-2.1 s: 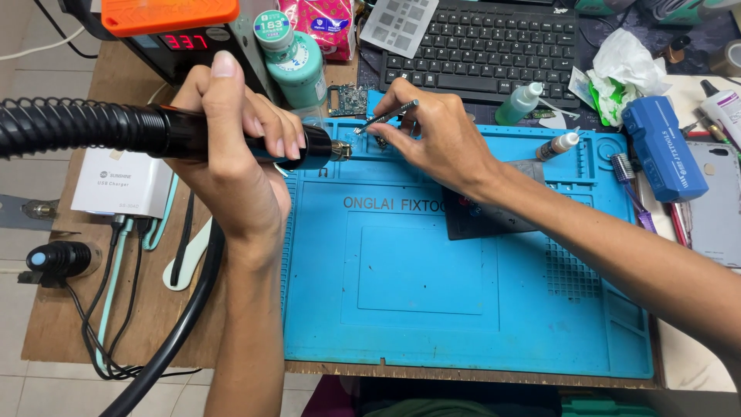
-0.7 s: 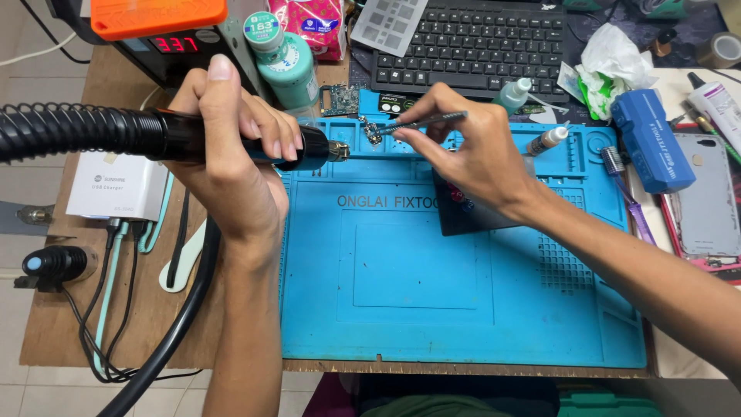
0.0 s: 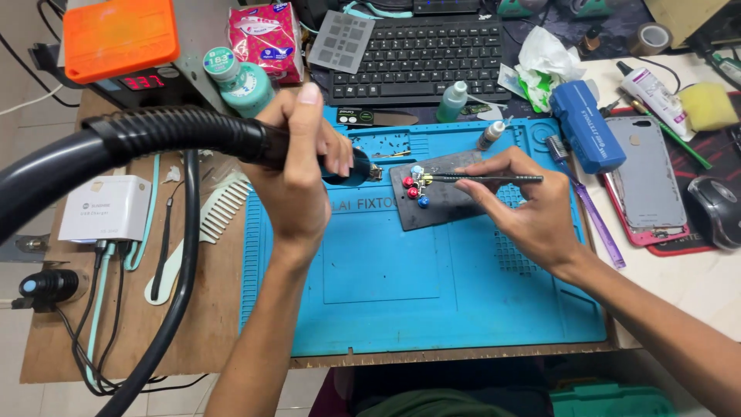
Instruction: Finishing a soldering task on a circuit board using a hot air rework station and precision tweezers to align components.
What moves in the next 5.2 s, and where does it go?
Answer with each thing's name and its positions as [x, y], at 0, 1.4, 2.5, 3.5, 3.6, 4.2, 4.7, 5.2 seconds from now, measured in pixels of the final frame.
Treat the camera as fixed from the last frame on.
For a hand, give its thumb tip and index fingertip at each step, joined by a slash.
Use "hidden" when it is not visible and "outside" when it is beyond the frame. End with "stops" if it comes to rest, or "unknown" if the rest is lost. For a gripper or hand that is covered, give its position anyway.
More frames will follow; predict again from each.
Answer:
black hot air gun with hose: [303, 154] [375, 150] [368, 151] [372, 148] [373, 148] [363, 146] [348, 155] [351, 156]
metal precision tweezers: [484, 178] [500, 167] [480, 164] [461, 206] [461, 206] [501, 177] [482, 155] [480, 148]
left hand: [312, 94]/[316, 151] [401, 93]/[388, 153] [393, 98]/[381, 155] [404, 93]/[387, 151] [404, 95]/[387, 151] [384, 90]/[373, 145] [368, 97]/[357, 156] [372, 99]/[360, 157]
right hand: [462, 184]/[468, 173] [484, 180]/[482, 167] [470, 184]/[468, 169] [477, 221]/[466, 214] [479, 217]/[468, 211] [483, 187]/[487, 174] [469, 163]/[472, 157] [466, 156]/[467, 152]

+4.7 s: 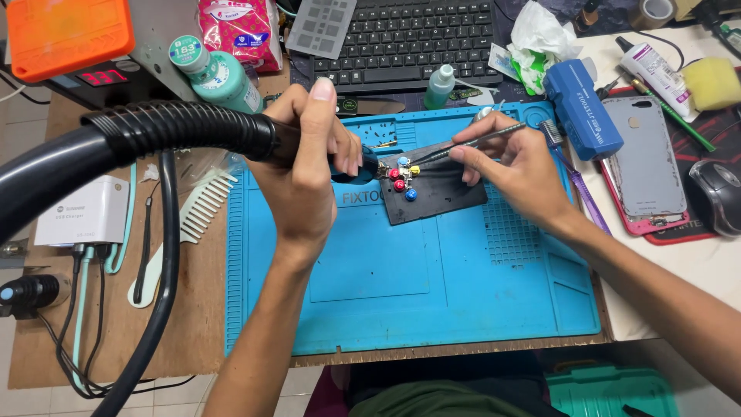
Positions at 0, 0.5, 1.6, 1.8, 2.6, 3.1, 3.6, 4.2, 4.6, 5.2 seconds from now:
black hot air gun with hose: [310, 152] [314, 153] [317, 154] [318, 154] [340, 149] [348, 148] [346, 150] [354, 144] [351, 141] [358, 149]
metal precision tweezers: [468, 144] [465, 136] [465, 135] [465, 137] [487, 178] [485, 182] [487, 179] stops
left hand: [327, 87]/[322, 153] [332, 90]/[325, 153] [334, 93]/[327, 155] [335, 93]/[327, 155] [367, 85]/[354, 152] [380, 88]/[366, 153] [379, 93]/[364, 158] [391, 86]/[371, 152] [388, 84]/[369, 151] [393, 94]/[377, 158]
right hand: [454, 153]/[457, 146] [450, 145]/[452, 140] [447, 144]/[451, 144] [447, 146]/[450, 147] [475, 176]/[478, 179] [473, 179]/[476, 182] [476, 177]/[478, 179] [481, 174]/[484, 176] stops

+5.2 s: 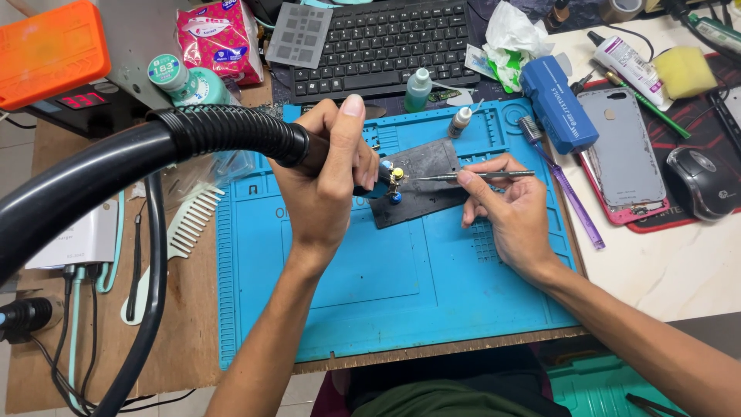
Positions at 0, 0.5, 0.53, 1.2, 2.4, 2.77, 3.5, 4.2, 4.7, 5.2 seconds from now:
right hand: [462, 174]/[466, 178] [463, 176]/[466, 177] [462, 176]/[466, 178] [449, 182]/[451, 182] [449, 180]/[452, 181] stops

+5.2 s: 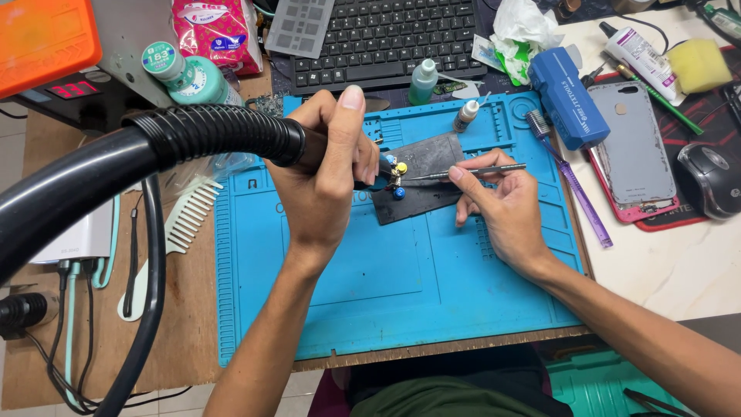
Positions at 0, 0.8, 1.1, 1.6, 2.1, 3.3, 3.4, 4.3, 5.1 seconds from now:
black hot air gun with hose: [324, 154] [322, 153] [314, 159] [311, 163] [316, 160] [323, 156] [322, 156] [326, 158] [334, 158]
left hand: [358, 95]/[346, 160] [356, 92]/[344, 157] [345, 97]/[338, 163] [344, 103]/[335, 170] [349, 100]/[341, 165] [357, 97]/[347, 163] [356, 97]/[344, 162] [360, 100]/[347, 164] [371, 99]/[358, 163]
right hand: [454, 171]/[459, 174] [453, 172]/[457, 173] [454, 184]/[458, 179] [452, 184]/[453, 179] [458, 158]/[462, 157] [451, 165]/[454, 165] stops

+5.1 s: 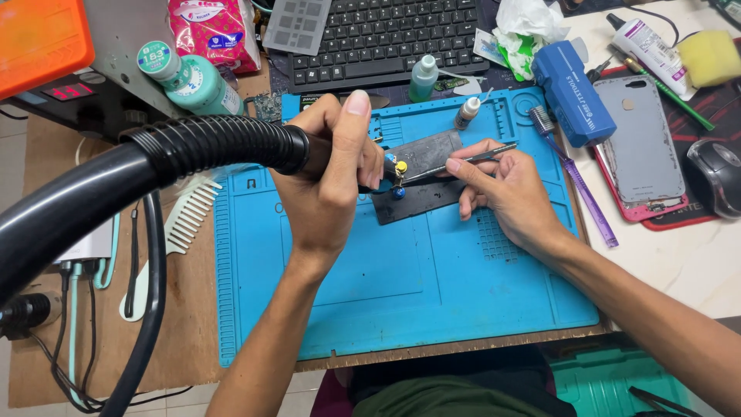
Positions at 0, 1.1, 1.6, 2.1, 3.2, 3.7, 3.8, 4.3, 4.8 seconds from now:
black hot air gun with hose: [326, 160] [306, 170] [208, 208] [29, 239] outside outside outside outside outside
metal precision tweezers: [461, 163] [464, 161] [472, 157] [452, 179] [446, 197] stops
left hand: [363, 99]/[351, 165] [334, 109]/[332, 171] [121, 184]/[198, 176] outside/[16, 223] outside outside outside outside/[4, 137] [10, 178]/[74, 155]
right hand: [450, 165]/[452, 164] [454, 161]/[458, 163] [464, 166]/[443, 162] [451, 202]/[448, 157] [157, 352]/[154, 346] [212, 333]/[187, 357] [231, 349]/[207, 345] [264, 297]/[278, 281] [277, 292]/[272, 280]

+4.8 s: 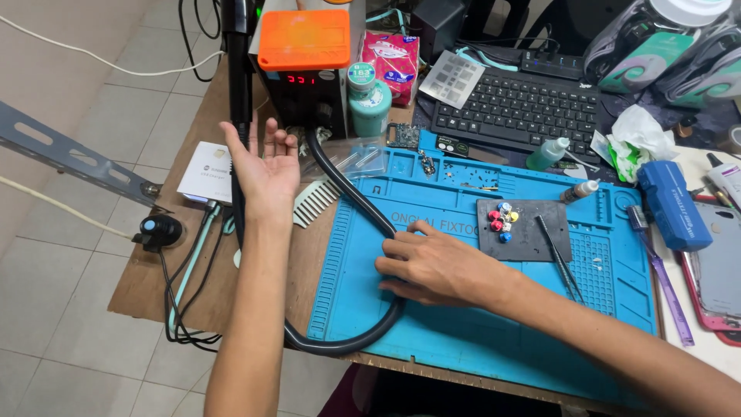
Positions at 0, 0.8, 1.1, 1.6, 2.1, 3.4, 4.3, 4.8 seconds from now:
metal precision tweezers: [559, 259] [559, 259] [566, 248] [595, 230] [629, 210] [578, 223] [571, 212] [569, 216]
left hand: [220, 122]/[255, 121] [473, 114]/[484, 140] [537, 138]/[532, 152] [491, 186]/[498, 176] [515, 238]/[505, 188] [483, 260]/[491, 199] [484, 237]/[506, 188] [482, 240]/[509, 188]
right hand: [387, 284]/[386, 272] [559, 268]/[561, 249] [569, 267]/[565, 242] [598, 244]/[588, 224] [612, 225]/[617, 212] [592, 227]/[583, 219] [579, 213]/[566, 212] [582, 216]/[568, 217]

